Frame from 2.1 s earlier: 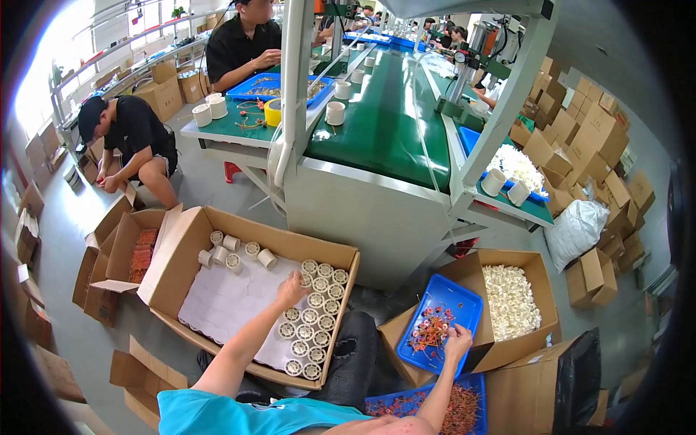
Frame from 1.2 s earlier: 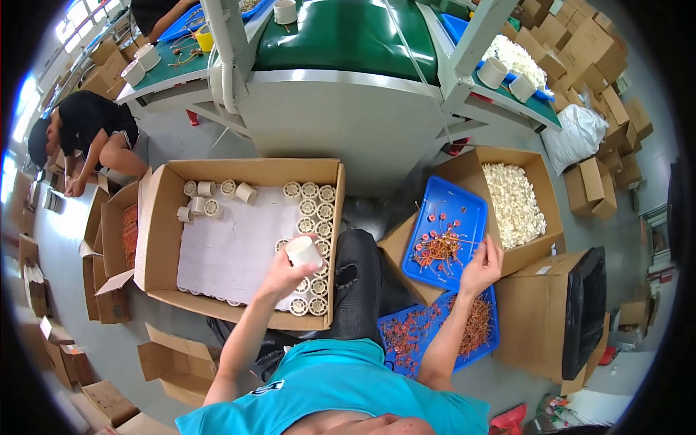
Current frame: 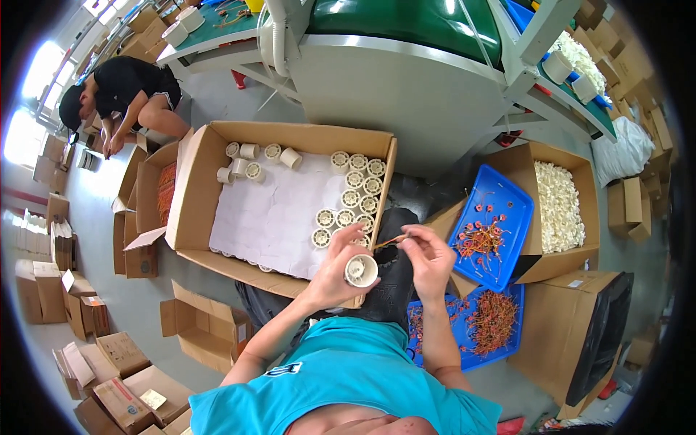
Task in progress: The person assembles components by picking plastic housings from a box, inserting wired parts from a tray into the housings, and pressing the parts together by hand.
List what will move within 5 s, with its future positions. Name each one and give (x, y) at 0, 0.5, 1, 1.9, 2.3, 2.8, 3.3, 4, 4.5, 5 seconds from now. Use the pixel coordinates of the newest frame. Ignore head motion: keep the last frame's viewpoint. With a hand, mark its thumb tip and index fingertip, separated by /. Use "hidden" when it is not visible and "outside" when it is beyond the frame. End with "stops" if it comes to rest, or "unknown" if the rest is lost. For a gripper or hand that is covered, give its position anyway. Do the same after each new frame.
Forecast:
white plastic housing: (361, 271) (355, 259) (360, 262) (366, 269) (368, 272) (374, 267) (338, 18) outside stops
white plastic housing: (340, 160) (340, 160) (340, 160) (340, 160) (340, 160) (340, 160) (340, 160) (340, 160) (340, 160) (325, 169)
small red wired part: (398, 239) (384, 272) (369, 262) (366, 269) (368, 272) (374, 267) (337, 18) hidden hidden hidden
small red wired part: hidden hidden hidden hidden hidden hidden hidden (500, 229) (529, 243) (465, 239)
left hand: (377, 277)/(370, 251) (365, 266)/(360, 240) (368, 270)/(365, 243) (372, 276)/(374, 250) (372, 279)/(375, 258) (377, 274)/(383, 254) (354, 33)/(335, 2) (367, 32)/(364, 9) (342, 178)/(352, 159) (329, 172)/(326, 168)
right hand: (404, 242)/(406, 229) (389, 275)/(393, 264) (374, 268)/(376, 256) (367, 271)/(363, 260) (365, 274)/(363, 264) (372, 269)/(370, 259) (482, 230)/(487, 219) (503, 228)/(505, 224) (530, 242)/(533, 236) (465, 246)/(469, 234)

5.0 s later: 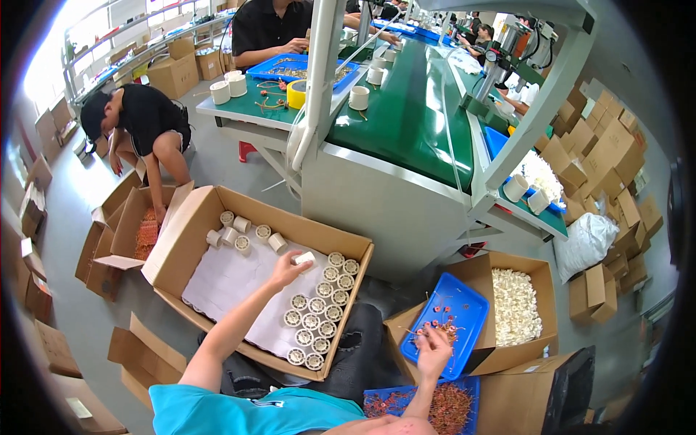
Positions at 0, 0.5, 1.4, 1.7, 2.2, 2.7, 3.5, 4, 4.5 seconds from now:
white plastic housing: (303, 260) (316, 340) (310, 326) (311, 325) (325, 330) (326, 333) (329, 335) (330, 331) (354, 187)
small red wired part: (421, 332) (333, 326) (362, 329) (345, 339) (332, 331) (327, 336) hidden hidden (348, 188)
left hand: (306, 263)/(303, 259) (323, 356)/(323, 335) (324, 336)/(314, 313) (320, 332)/(314, 310) (328, 338)/(327, 313) (326, 340)/(331, 320) (323, 343)/(334, 320) (326, 341)/(336, 319) (360, 206)/(351, 171)
right hand: (421, 338)/(425, 327) (337, 333)/(336, 325) (369, 332)/(374, 322) (347, 343)/(349, 332) (331, 338)/(334, 327) (323, 338)/(327, 329) (324, 339)/(324, 328) (327, 334)/(327, 324) (386, 330)/(390, 318)

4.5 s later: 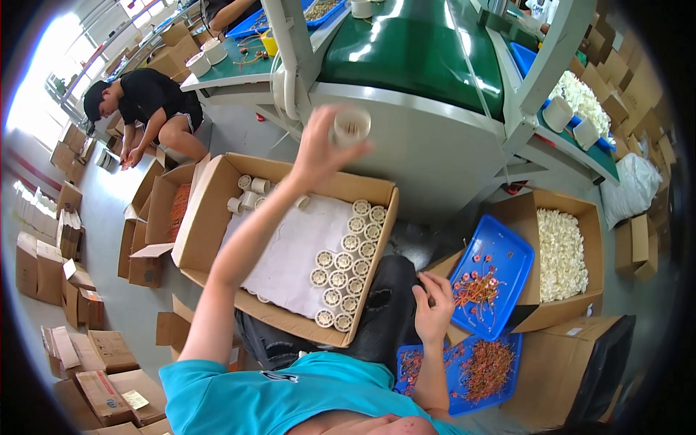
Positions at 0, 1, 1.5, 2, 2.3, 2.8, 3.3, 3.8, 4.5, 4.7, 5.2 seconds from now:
white plastic housing: (351, 126) (352, 19) stops
white plastic housing: (301, 201) (294, 193) (298, 194) (311, 232) (323, 266) (329, 284) (354, 314) (341, 307) (322, 287) (331, 289) (336, 293)
small red wired part: hidden (491, 260) (526, 285) (523, 295) (519, 294) (480, 255) (451, 268) (377, 292) (399, 281) (393, 293) (356, 294)
left hand: (370, 147)/(352, 108) (302, 202)/(303, 186) (298, 206)/(304, 193) (307, 238)/(318, 226) (329, 270)/(333, 262) (336, 290)/(340, 275) (364, 332)/(370, 299) (349, 328)/(353, 309) (342, 301)/(336, 275) (346, 295)/(336, 271) (351, 302)/(343, 277)
right hand: (416, 289)/(420, 275) (490, 264)/(494, 259) (531, 284)/(537, 278) (529, 295)/(536, 288) (533, 297)/(540, 292) (484, 253)/(488, 250) (446, 267)/(446, 266) (374, 295)/(372, 282) (401, 284)/(402, 272) (394, 297)/(401, 287) (362, 297)/(363, 290)

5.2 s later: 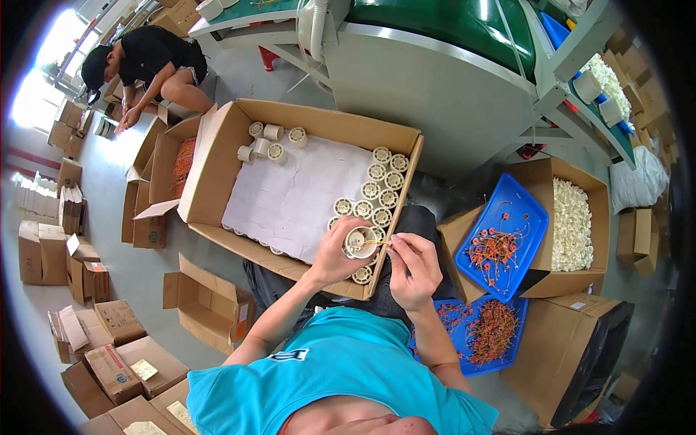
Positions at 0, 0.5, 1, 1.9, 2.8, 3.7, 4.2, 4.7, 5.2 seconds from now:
white plastic housing: (361, 243) (372, 245) (371, 245) (369, 250) (378, 221) outside outside stops
white plastic housing: (298, 136) (298, 136) (298, 136) (298, 136) (298, 136) (299, 136) (300, 136) (305, 137) (347, 230)
small red wired part: (385, 243) (373, 245) hidden hidden (381, 222) hidden hidden hidden hidden
small red wired part: hidden hidden hidden hidden hidden (533, 248) (543, 255) (525, 242) (396, 231)
left hand: (374, 253)/(368, 225) (375, 254)/(376, 230) (376, 256)/(379, 232) (374, 255)/(380, 233) (380, 231)/(387, 200) outside (302, 148)/(293, 129) (321, 147)/(306, 132) (337, 221)/(359, 213)
right hand: (391, 247)/(394, 238) (369, 251)/(371, 239) (370, 252)/(368, 240) (370, 252)/(369, 240) (396, 235)/(400, 219) (536, 236)/(542, 232) (545, 255)/(551, 250) (524, 243)/(529, 236) (398, 237)/(396, 224)

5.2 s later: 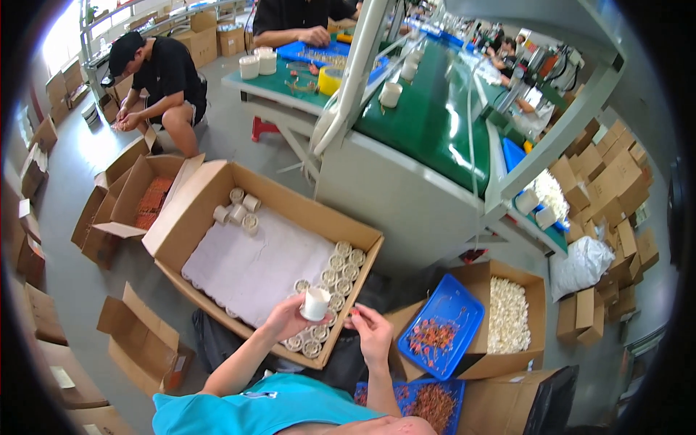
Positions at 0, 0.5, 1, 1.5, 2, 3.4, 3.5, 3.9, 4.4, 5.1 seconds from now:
white plastic housing: (315, 303) (311, 328) (317, 318) (318, 317) (321, 320) (329, 322) (330, 322) (329, 325) (341, 315) (381, 85)
small red wired part: (355, 311) (345, 318) (372, 318) (351, 321) (350, 318) (329, 323) (329, 323) hidden hidden hidden
left hand: (306, 294)/(323, 291) (313, 354)/(325, 332) (326, 331)/(322, 304) (325, 326)/(320, 300) (325, 332)/(324, 303) (330, 332)/(333, 308) (330, 332)/(333, 307) (329, 335)/(333, 313) (339, 328)/(342, 302) (392, 99)/(382, 77)
right hand: (355, 316)/(355, 305) (347, 322)/(346, 310) (371, 319)/(378, 312) (354, 325)/(359, 316) (352, 324)/(357, 315) (326, 328)/(325, 317) (326, 327)/(325, 315) (326, 328)/(326, 318) (342, 319)/(342, 308) (436, 322)/(439, 318)

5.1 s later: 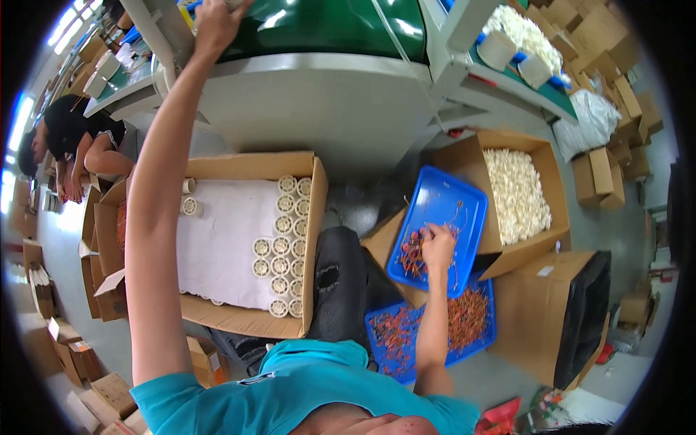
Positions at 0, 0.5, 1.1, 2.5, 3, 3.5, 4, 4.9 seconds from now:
white plastic housing: hidden hidden (274, 243) (257, 287) (283, 282) (251, 281) (243, 293) (258, 297)
small red wired part: hidden (429, 237) (480, 240) (350, 261) (315, 282) (304, 260) (280, 315) (262, 296)
left hand: (258, 8)/outside (261, 12)/outside (307, 253)/(301, 231) (267, 298)/(273, 269) (297, 297)/(299, 269) (275, 294)/(265, 270) (266, 284)/(239, 272) (277, 290)/(262, 277)
right hand: (432, 234)/(434, 229) (429, 238)/(431, 235) (483, 248)/(487, 237) (359, 267)/(358, 254) (320, 284)/(314, 274) (307, 266)/(306, 257) (280, 316)/(281, 308) (260, 296)/(255, 287)

